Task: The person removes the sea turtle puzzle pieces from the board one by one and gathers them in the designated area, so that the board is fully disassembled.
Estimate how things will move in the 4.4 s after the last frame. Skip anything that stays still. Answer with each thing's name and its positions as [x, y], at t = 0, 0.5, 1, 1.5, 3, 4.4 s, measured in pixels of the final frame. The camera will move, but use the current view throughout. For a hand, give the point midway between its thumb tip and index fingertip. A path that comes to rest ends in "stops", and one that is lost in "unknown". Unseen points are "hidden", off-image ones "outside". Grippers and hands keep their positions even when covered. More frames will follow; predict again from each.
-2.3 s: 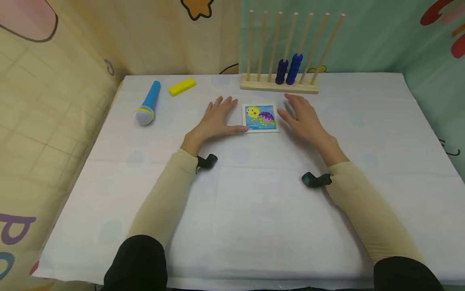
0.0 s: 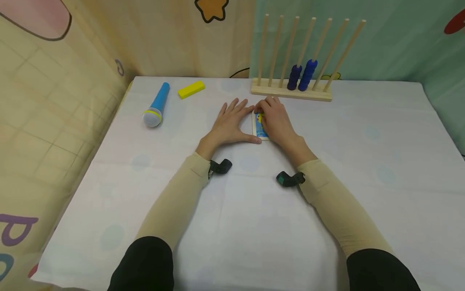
blue corner puzzle piece with yellow turtle face: [260, 117] [260, 118] [259, 117] [260, 115] [302, 113] [305, 114]
right hand: [259, 111] [258, 109] [258, 109] [260, 108] [303, 103] [263, 117]

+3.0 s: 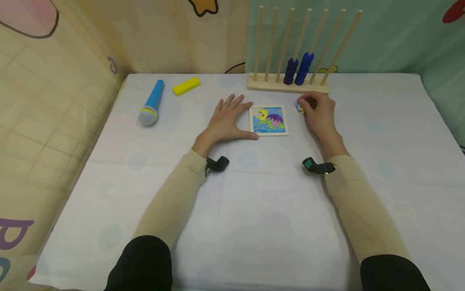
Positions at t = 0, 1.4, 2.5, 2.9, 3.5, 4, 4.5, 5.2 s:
blue and yellow edge puzzle piece: [268, 111] [268, 111] [267, 111] [269, 110] [270, 108] [285, 100] [322, 100] hidden
right hand: [300, 98] [260, 112] [260, 111] [263, 108] [264, 108] [281, 92] [321, 90] [307, 94]

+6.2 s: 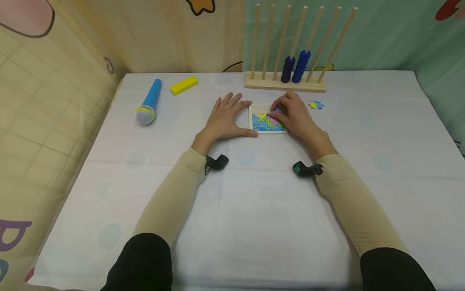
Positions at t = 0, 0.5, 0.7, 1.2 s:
blue corner puzzle piece with purple tab: [277, 110] [277, 110] [278, 109] [297, 98]
right hand: [271, 111] [271, 109] [272, 108] [294, 89]

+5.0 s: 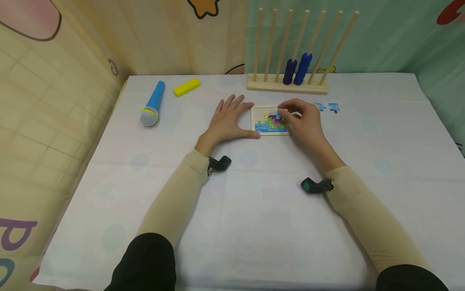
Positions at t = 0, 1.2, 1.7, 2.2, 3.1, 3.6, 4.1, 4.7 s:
blue puzzle piece with yellow-green flipper: [280, 115] [302, 120] [304, 120] stops
yellow, green and purple puzzle piece: [270, 120] [270, 120] [270, 120] [270, 120] [271, 119] [271, 116] [271, 118] [296, 114]
right hand: [280, 108] [309, 110] [294, 111] [273, 112] [265, 116] [267, 113] [271, 108] [297, 105]

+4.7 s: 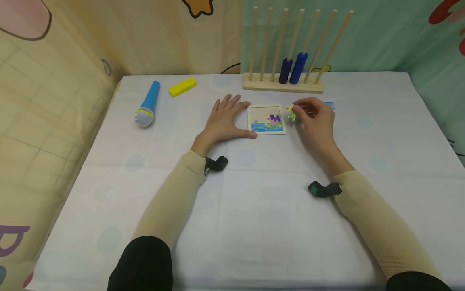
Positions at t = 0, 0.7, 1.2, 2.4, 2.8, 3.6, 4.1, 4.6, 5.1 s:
yellow, green and purple puzzle piece: [292, 113] [311, 120] [314, 119] stops
purple turtle shell puzzle piece: [275, 119] [275, 119] [275, 119] [275, 119] [276, 118] [276, 118] [276, 117] [279, 113] [293, 108]
right hand: [293, 104] [316, 108] [320, 108] [275, 111] [268, 117] [269, 117] [270, 115] [273, 111] [290, 104]

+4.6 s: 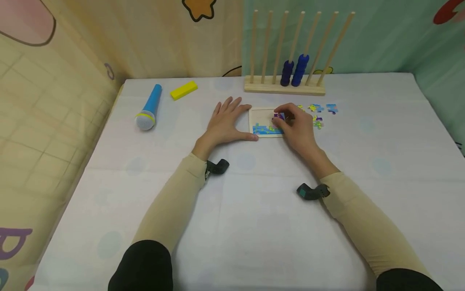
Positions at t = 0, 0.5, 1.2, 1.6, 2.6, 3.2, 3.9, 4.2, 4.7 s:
purple turtle shell puzzle piece: [280, 116] [294, 111] [332, 116] [334, 120] hidden [336, 122] stops
right hand: [274, 114] [291, 107] [333, 109] [338, 111] [318, 109] [263, 117] [260, 121] stops

